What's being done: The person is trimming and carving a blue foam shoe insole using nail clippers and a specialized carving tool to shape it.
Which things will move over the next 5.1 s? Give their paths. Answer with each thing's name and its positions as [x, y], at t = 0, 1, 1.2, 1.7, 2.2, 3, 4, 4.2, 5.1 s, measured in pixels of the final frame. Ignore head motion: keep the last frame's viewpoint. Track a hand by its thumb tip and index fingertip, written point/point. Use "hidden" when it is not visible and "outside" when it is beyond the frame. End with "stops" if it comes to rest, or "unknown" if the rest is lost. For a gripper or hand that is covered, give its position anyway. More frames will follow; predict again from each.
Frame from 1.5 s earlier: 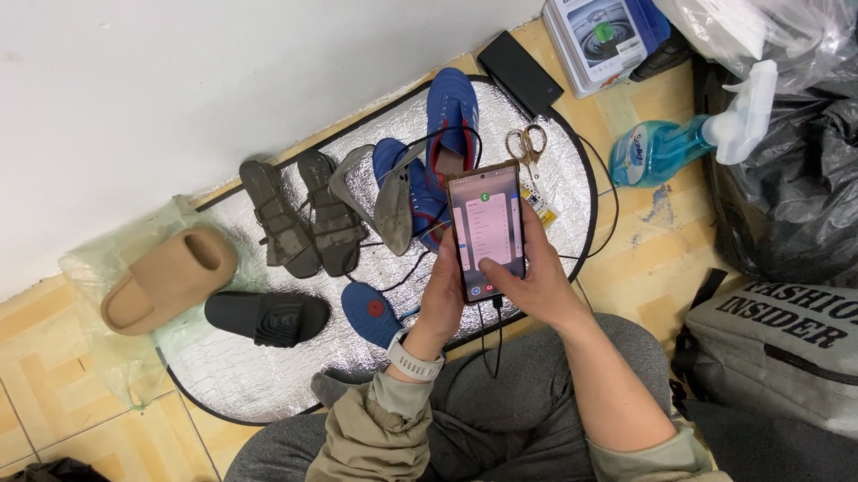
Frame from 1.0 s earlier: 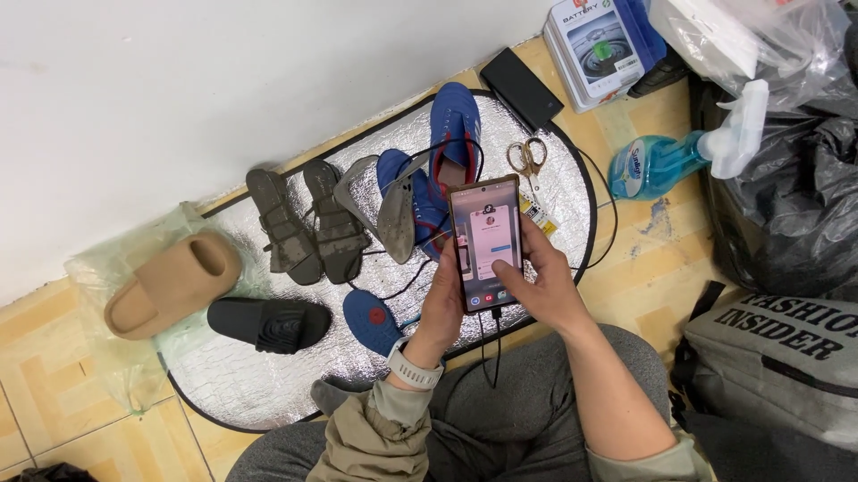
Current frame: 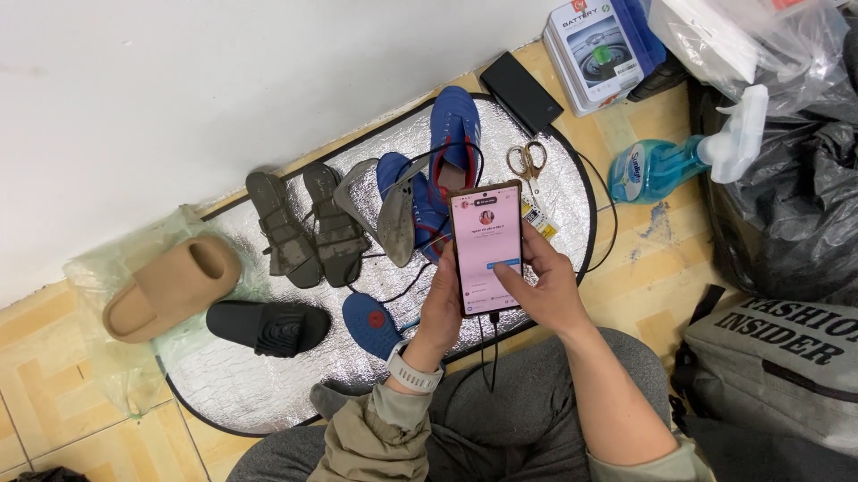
smartphone: [488, 249] [489, 252] [490, 253] [488, 250] [487, 251] [487, 252] [487, 253] [487, 252] [598, 43]
left hand: [439, 261]/[469, 228] [439, 263]/[468, 230] [436, 263]/[469, 232] [434, 261]/[467, 231] [435, 261]/[465, 231] [434, 265]/[470, 233] [431, 268]/[471, 234] [428, 270]/[471, 233] [463, 235]/[489, 219]
right hand: [504, 270]/[513, 217] [529, 259]/[517, 218] [528, 260]/[515, 219] [486, 284]/[509, 220] [502, 273]/[512, 219] [523, 268]/[514, 221] [539, 256]/[514, 219] [491, 287]/[513, 222] [582, 96]/[636, 27]

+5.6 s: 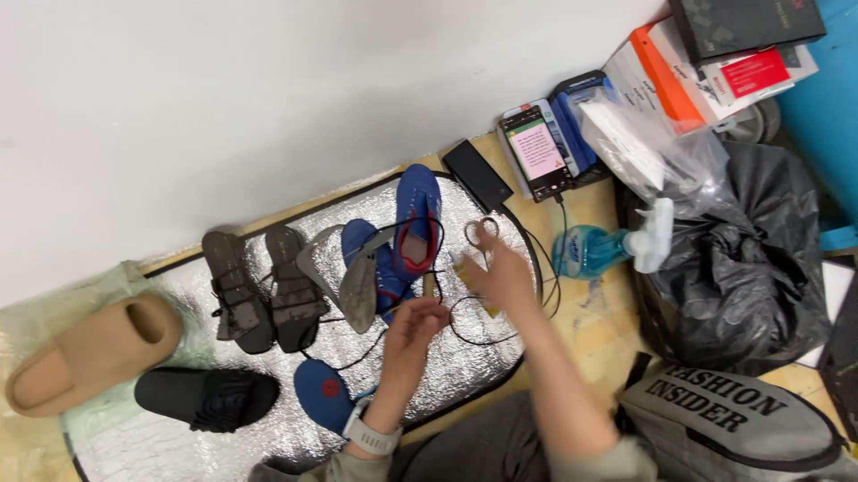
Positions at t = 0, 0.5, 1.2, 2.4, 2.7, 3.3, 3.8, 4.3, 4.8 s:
blue insole with red pads: [328, 400] [328, 400] [327, 428] [343, 459] [339, 429] [314, 436] [326, 432] [334, 402] [338, 385]
awl with brown wooden handle: hidden [429, 324] [414, 336] [405, 341] [407, 344] [419, 368] [433, 397] [470, 393] [440, 431]
left hand: [434, 323]/[438, 301] [382, 363]/[345, 336] [384, 384]/[372, 375] [336, 398]/[320, 395] [352, 396]/[280, 399] [330, 394]/[309, 387] [343, 376]/[360, 345] [303, 380]/[351, 338] [294, 393]/[342, 354]
right hand: [469, 258]/[479, 228] [418, 374]/[407, 342] [412, 354]/[405, 355] [406, 348]/[398, 341] [407, 346]/[399, 336] [420, 364]/[419, 353] [419, 346]/[389, 332] [422, 407]/[415, 402] [393, 432]/[377, 408]

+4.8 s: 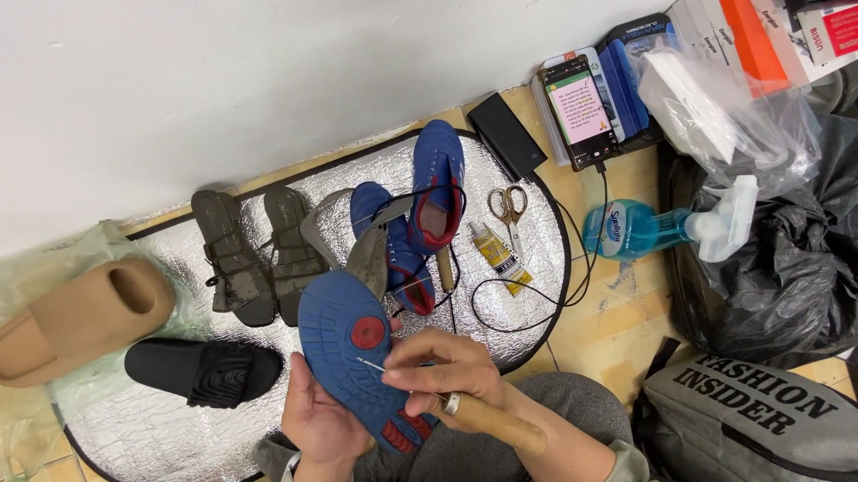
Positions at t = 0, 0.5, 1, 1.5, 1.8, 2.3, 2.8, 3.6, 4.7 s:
blue insole with red pads: [357, 356] [352, 361] [349, 362] [344, 365] [348, 368] [153, 440] outside outside [252, 439]
awl with brown wooden handle: [476, 414] [464, 438] [471, 435] [466, 457] [471, 452] [399, 349] [352, 322] stops
carving tool with pale wooden handle: [446, 272] [446, 272] [446, 272] [446, 272] [446, 272] [446, 272] [446, 272] [466, 330] [586, 260]
left hand: [295, 359]/[349, 319] [294, 376]/[344, 336] [296, 382]/[342, 335] [297, 391]/[343, 338] [297, 390]/[339, 339] outside/[81, 388] outside outside [155, 461]/[230, 369]
right hand: [408, 406]/[390, 379] [375, 408]/[378, 399] [383, 392]/[385, 390] [382, 400]/[386, 402] [389, 396]/[393, 400] [429, 353]/[421, 346] [447, 308]/[440, 296] [487, 324]/[493, 319] [580, 284]/[578, 261]

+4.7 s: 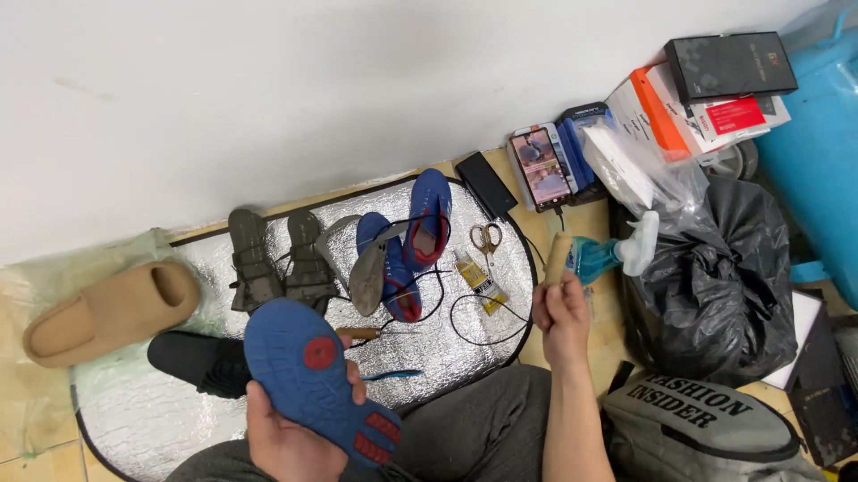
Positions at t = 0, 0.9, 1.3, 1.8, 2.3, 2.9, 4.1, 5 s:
smartphone: [542, 167] [542, 167] [542, 167] [542, 167] [542, 167] [540, 153] [539, 153] [490, 185]
blue insole with red pads: [316, 379] [295, 403] [291, 373] [292, 373] [292, 372] [293, 373] [295, 375] [300, 381]
carving tool with pale wooden handle: [556, 261] [534, 205] [523, 160] [482, 179] [483, 188] [548, 145] [539, 147] [561, 213]
left hand: [252, 385]/[301, 329] [230, 400]/[283, 347] [237, 373]/[274, 328] [240, 372]/[277, 330] [240, 370]/[276, 330] [241, 372]/[276, 332] [244, 373]/[278, 336] [249, 372]/[294, 337]
right hand: [555, 288]/[553, 271] [525, 219]/[530, 206] [528, 189]/[538, 182] [494, 207]/[503, 195] [483, 210]/[512, 196] [527, 180]/[583, 153] [530, 181]/[576, 152] [545, 224]/[544, 221]

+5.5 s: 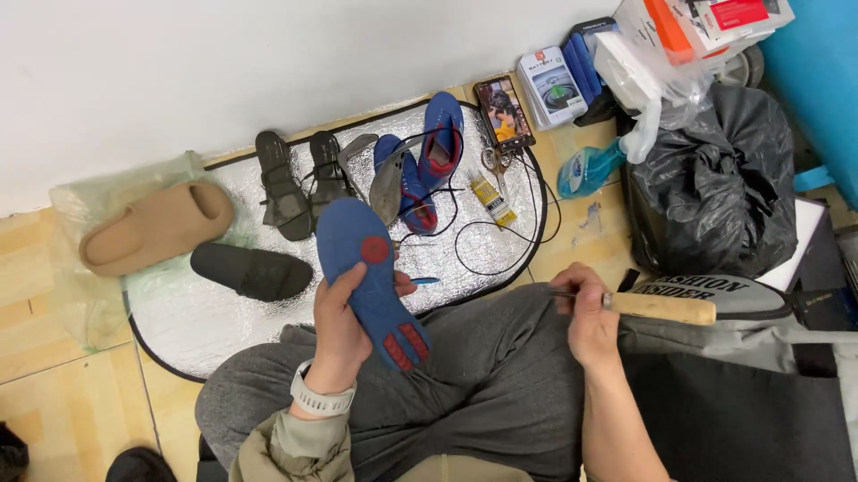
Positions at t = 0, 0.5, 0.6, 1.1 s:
blue insole with red pads: [367, 278] [338, 189] [341, 192] [366, 208]
carving tool with pale wooden handle: [649, 308] [450, 251] [449, 253] [459, 240]
left hand: [359, 263]/[378, 248] [317, 176]/[336, 176] [330, 182]/[340, 178] [373, 226]/[373, 207]
right hand: [594, 284]/[545, 283] [376, 212]/[372, 204] [381, 205]/[381, 198] [399, 207]/[402, 195]

